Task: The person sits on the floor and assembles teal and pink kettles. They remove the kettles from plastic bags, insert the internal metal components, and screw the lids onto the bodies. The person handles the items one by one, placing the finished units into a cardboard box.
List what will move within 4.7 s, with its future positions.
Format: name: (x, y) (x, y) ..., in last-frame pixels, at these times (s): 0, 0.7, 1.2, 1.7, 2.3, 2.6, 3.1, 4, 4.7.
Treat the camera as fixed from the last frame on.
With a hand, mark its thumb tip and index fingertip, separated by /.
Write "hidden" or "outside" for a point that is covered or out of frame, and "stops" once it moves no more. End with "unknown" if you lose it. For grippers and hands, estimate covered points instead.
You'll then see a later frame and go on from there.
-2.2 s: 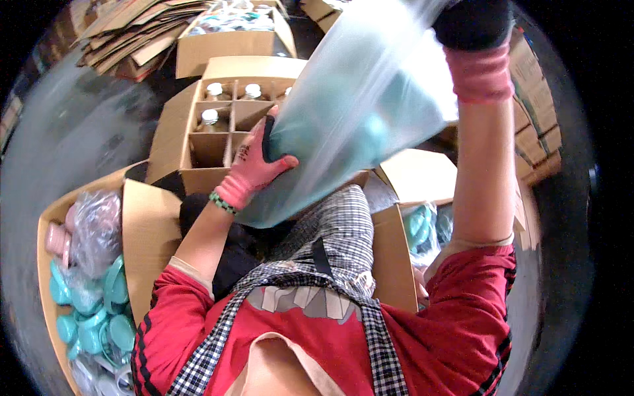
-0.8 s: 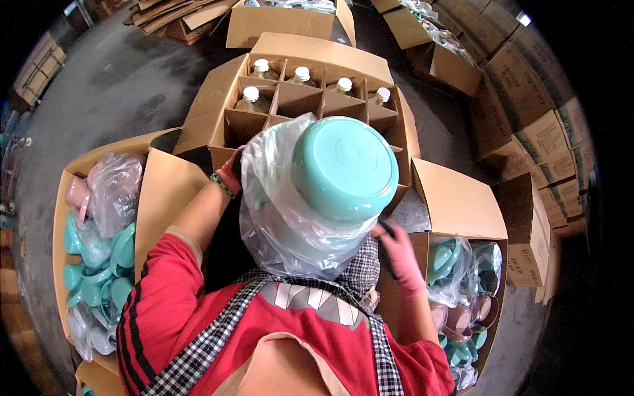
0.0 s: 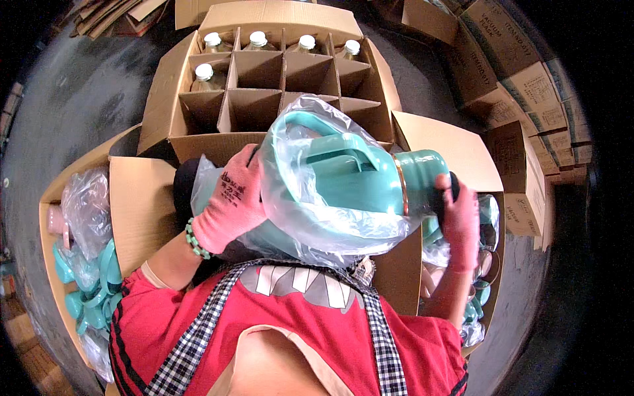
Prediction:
teal kettle body: (332, 183) (338, 136) (284, 157) (296, 165) (276, 166) (281, 165) (266, 161) (274, 164) (274, 164)
clear plastic bag: (292, 213) (274, 202) (258, 244) (255, 235) stops
teal screw-on base cap: hidden (224, 111) (277, 96) (297, 103) (266, 101) (278, 100) (257, 97) (231, 35) (147, 104)
left hand: (276, 192)/(271, 150) (236, 216)/(239, 200) (229, 269)/(235, 250) (287, 112)/(275, 92) (256, 113)/(238, 86) (272, 109)/(258, 83) (241, 101)/(231, 82) (238, 79)/(212, 63) (144, 123)/(149, 117)
right hand: (440, 185)/(453, 175) (461, 147)/(473, 113) (284, 244)/(288, 222) (344, 85)/(326, 84) (320, 94)/(313, 84) (328, 90)/(317, 86) (314, 87)/(307, 79) (253, 33)/(271, 38) (211, 86)/(214, 67)

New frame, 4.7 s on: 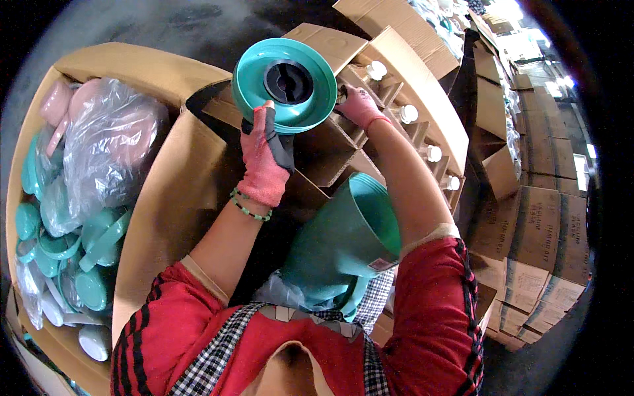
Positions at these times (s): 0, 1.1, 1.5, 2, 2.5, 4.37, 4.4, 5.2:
teal screw-on base cap: (285, 85) (311, 140) (340, 173) (337, 245) (328, 267) (406, 219) (410, 221) (402, 226)
silver vacuum flask liner: (342, 96) (491, 174) (440, 198) (394, 224) (395, 249) hidden hidden hidden
left hand: (265, 104)/(271, 99) (359, 114)/(373, 113) (358, 137)/(366, 134) (381, 206)/(389, 188) (358, 202)/(368, 192) (376, 153)/(373, 154) (384, 161)/(382, 158) (382, 170)/(377, 168)
right hand: (333, 107)/(347, 89) (457, 238)/(476, 215) (432, 208)/(413, 191) (394, 239)/(400, 203) (378, 246)/(387, 235) (434, 228)/(418, 206) (439, 221)/(420, 202) (422, 227)/(411, 210)

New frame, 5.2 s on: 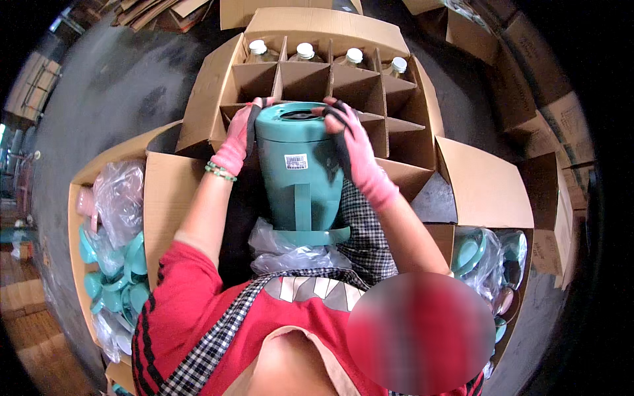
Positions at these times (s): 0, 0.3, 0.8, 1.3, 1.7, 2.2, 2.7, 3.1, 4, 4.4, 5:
teal kettle body: (300, 178) (312, 182) (310, 182) (314, 191) (326, 196) (320, 190) (329, 187) (338, 193) (318, 192) stops
clear plastic bag: (287, 252) (287, 252) (287, 252) (287, 252) (287, 252) (287, 252) (287, 252) (293, 270) (127, 159) (271, 186) (286, 70)
teal screw-on base cap: (297, 119) (314, 123) (309, 125) (315, 135) (346, 157) (334, 149) (334, 142) (361, 142) (326, 135) stops
left hand: (268, 99)/(279, 101) (287, 107)/(285, 115) (279, 110)/(283, 116) (258, 95)/(282, 100) (286, 119)/(315, 123) (285, 115)/(303, 124) (280, 119)/(299, 132) (267, 250)/(276, 231) (229, 153)/(224, 125) (267, 235)/(260, 185) (250, 105)/(267, 93)
right hand: (339, 111)/(329, 107) (347, 106)/(332, 104) (348, 111)/(336, 114) (351, 130)/(343, 111) (337, 147)/(347, 149) (320, 145)/(344, 146) (324, 246)/(331, 240) (343, 249)/(342, 246) (355, 245)/(357, 208) (365, 224)/(344, 195) (372, 137)/(367, 130)

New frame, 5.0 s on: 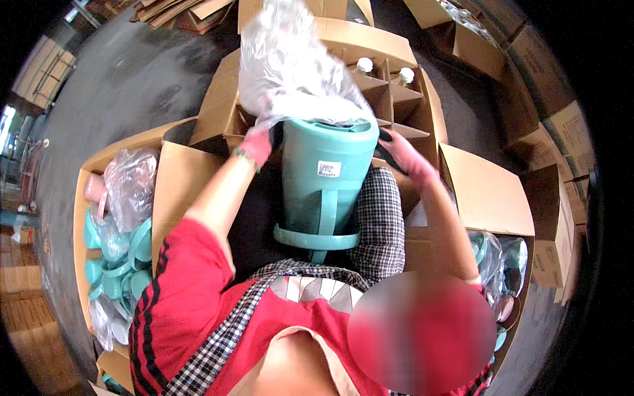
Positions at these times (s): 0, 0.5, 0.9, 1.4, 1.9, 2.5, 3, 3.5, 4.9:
teal kettle body: (325, 183) (327, 178) (343, 168) (329, 120) (485, 184) (519, 253) (488, 262) stops
clear plastic bag: (295, 74) (306, 148) (312, 142) (447, 178) (481, 253) (498, 267) (468, 276) (468, 276) hidden
teal screw-on base cap: (332, 125) (349, 124) hidden hidden hidden hidden hidden hidden hidden
teal kettle body: hidden hidden (513, 261) (513, 261) (513, 261) (513, 261) (513, 261) (510, 257) (348, 192)
clear plastic bag: hidden hidden (516, 267) (516, 267) (516, 267) (516, 267) (516, 267) (518, 258) (322, 262)
left hand: (261, 105)/(276, 95) (243, 202)/(248, 190) (233, 227)/(240, 215) (256, 128)/(289, 123) (340, 52)/(367, 44) (445, 194)/(452, 175) (404, 182)/(410, 169) (356, 162)/(359, 156) (294, 245)/(283, 191)
right hand: (373, 138)/(369, 132) (371, 201)/(365, 177) (309, 208)/(312, 202) (405, 163)/(421, 148) (507, 211)/(515, 191) (519, 280)/(523, 279) (454, 283)/(461, 278) (507, 274)/(499, 271) (525, 61)/(470, 84)

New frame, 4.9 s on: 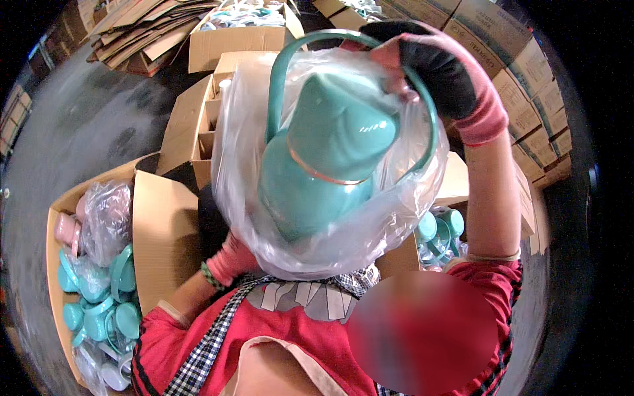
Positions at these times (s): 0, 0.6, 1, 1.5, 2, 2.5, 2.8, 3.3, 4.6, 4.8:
teal kettle body: (322, 168) (347, 205) (339, 231) (356, 219) (338, 192) (342, 193) (297, 107) (291, 182) stops
clear plastic bag: (317, 213) (292, 215) (276, 223) (280, 217) (281, 231) (258, 216) (288, 230) (258, 246) stops
teal screw-on base cap: hidden hidden hidden hidden hidden (255, 190) (272, 163) (292, 131) (305, 127) (301, 127)
left hand: (278, 242)/(261, 194) (281, 183)/(290, 175) (281, 155)/(296, 150) (316, 163)/(326, 161) (273, 194)/(260, 170) (234, 204)/(236, 188) (307, 246)/(311, 232) (211, 149)/(220, 147) (305, 129)/(299, 110) (289, 125)/(278, 105)
right hand: (412, 47)/(387, 68) (462, 118)/(409, 102) (337, 215)/(328, 200) (451, 213)/(467, 173) (427, 176)/(441, 151) (394, 165)/(399, 139) (350, 192)/(351, 161) (306, 257)/(300, 238) (340, 121)/(331, 122) (337, 116)/(326, 123)

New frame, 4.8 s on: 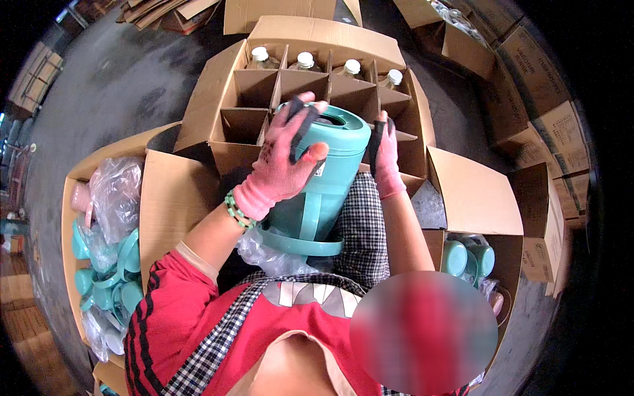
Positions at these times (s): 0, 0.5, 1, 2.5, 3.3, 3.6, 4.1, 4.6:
teal kettle body: (317, 183) (310, 183) (310, 183) (310, 183) (310, 183) (310, 186) (308, 198) (309, 186)
teal screw-on base cap: (330, 123) (318, 64) (299, 58) (208, 105) (225, 135) (221, 144) (218, 166) (265, 89)
silver vacuum flask liner: (391, 82) (391, 82) (391, 82) (431, 56) (321, 99) (311, 126) (304, 146) (314, 146)
left hand: (309, 127)/(299, 95) (299, 104)/(283, 58) (285, 76)/(275, 68) (232, 82)/(248, 74) (238, 109)/(245, 110) (242, 117)/(248, 113) (246, 131)/(251, 119) (229, 83)/(220, 59)
right hand: (378, 113)/(363, 116) (342, 106)/(376, 47) (328, 54)/(321, 74) (520, 96)/(511, 90) (360, 94)/(353, 83) (341, 147)/(327, 108) (300, 166)/(326, 140) (362, 64)/(331, 75)

